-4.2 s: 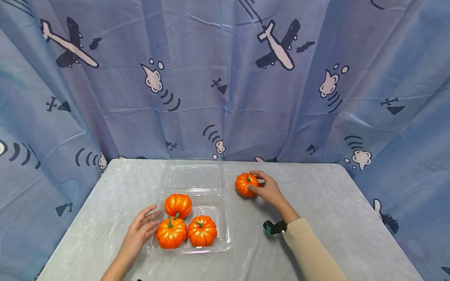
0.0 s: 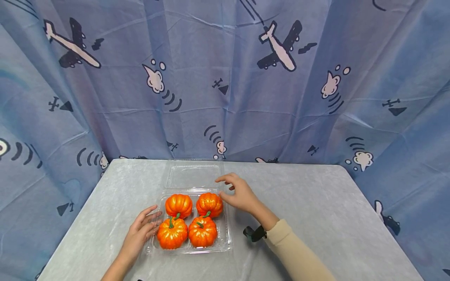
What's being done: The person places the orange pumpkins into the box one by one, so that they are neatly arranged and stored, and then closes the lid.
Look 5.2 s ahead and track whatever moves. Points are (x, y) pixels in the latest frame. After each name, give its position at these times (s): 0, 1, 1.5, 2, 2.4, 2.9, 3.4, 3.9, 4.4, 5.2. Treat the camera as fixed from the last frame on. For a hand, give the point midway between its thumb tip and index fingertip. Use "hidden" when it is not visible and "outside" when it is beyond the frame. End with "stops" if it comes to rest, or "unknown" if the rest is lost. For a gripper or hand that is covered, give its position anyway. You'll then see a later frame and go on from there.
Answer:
clear plastic box with hinged lid: (193, 208) (192, 207) (193, 202) (193, 203) (192, 207) (190, 216) (191, 222) stops
right hand: (225, 188) (229, 181) (230, 177) (236, 169) (239, 179) (243, 196) (241, 223) (237, 237) stops

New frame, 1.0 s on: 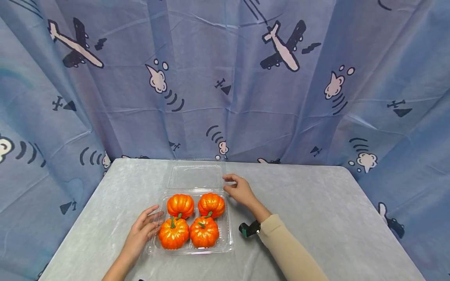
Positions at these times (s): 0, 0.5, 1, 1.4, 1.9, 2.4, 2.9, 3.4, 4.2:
clear plastic box with hinged lid: (194, 208) (195, 203) (195, 203) (194, 208) (192, 217) (192, 223) stops
left hand: (167, 213) (167, 213) (167, 213) (167, 213) (159, 213) (156, 221) (161, 231) stops
right hand: (231, 182) (232, 178) (238, 170) (241, 179) (245, 197) (242, 224) (238, 238) stops

